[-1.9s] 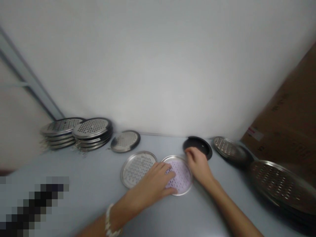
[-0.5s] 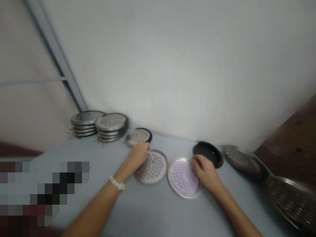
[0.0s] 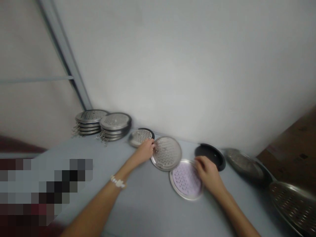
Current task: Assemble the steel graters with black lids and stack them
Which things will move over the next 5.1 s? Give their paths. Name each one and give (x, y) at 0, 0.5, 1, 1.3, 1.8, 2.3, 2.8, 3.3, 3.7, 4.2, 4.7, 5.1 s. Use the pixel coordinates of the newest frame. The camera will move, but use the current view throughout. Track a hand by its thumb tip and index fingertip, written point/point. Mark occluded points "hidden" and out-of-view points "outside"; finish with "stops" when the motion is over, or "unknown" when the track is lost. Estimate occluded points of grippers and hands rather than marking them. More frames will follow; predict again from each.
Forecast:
round steel grater plate: (166, 153) (166, 153) (160, 157) (163, 156) (168, 152) (189, 162) (187, 175) (185, 180) (185, 179) (186, 177) (186, 178) (189, 171)
black round lid: (210, 156) (210, 156) (210, 156) (210, 156) (210, 156) (210, 156) (210, 156) (210, 156) (210, 156) (208, 157) (206, 158) (196, 161)
left hand: (153, 145)/(155, 149) (155, 147)/(156, 147) (155, 147)/(157, 146) (153, 150)/(158, 146) (154, 146)/(156, 145) (171, 155)/(177, 154) (172, 177)/(182, 170) (178, 196)/(184, 176) (178, 197)/(182, 177) (179, 198)/(181, 177) (181, 198)/(182, 177) (182, 193)/(184, 172)
right hand: (197, 161)/(194, 161) (197, 161)/(194, 162) (197, 161)/(194, 162) (197, 161)/(194, 162) (194, 160)/(192, 162) (218, 151)/(193, 155) (190, 164)/(189, 157) (187, 167)/(186, 162) (187, 165)/(185, 161) (217, 163)/(216, 152) (217, 160)/(216, 147) (205, 157)/(202, 157)

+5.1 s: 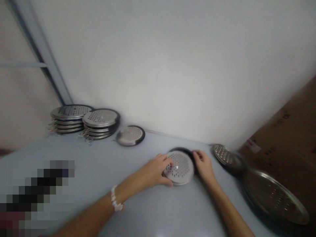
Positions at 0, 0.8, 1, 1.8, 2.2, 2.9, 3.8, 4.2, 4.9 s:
round steel grater plate: (179, 167) (178, 167) (179, 167) (178, 164) (180, 160) (169, 166) (166, 180) (166, 181) hidden
black round lid: (186, 157) (188, 158) (189, 158) (189, 160) (190, 157) (182, 160) (175, 167) stops
left hand: (172, 188)/(174, 168) (172, 186)/(177, 166) (174, 185)/(179, 166) (173, 183)/(176, 160) (175, 176)/(176, 159) (171, 169)/(167, 173) (150, 177)/(152, 172) (148, 163)/(151, 160) (146, 158)/(148, 157)
right hand: (194, 153)/(191, 154) (186, 156)/(188, 157) (187, 156)/(188, 157) (192, 154)/(187, 155) (194, 150)/(189, 155) (192, 153)/(190, 149) (183, 158)/(184, 151) (185, 158)/(182, 156) (149, 176)/(148, 173)

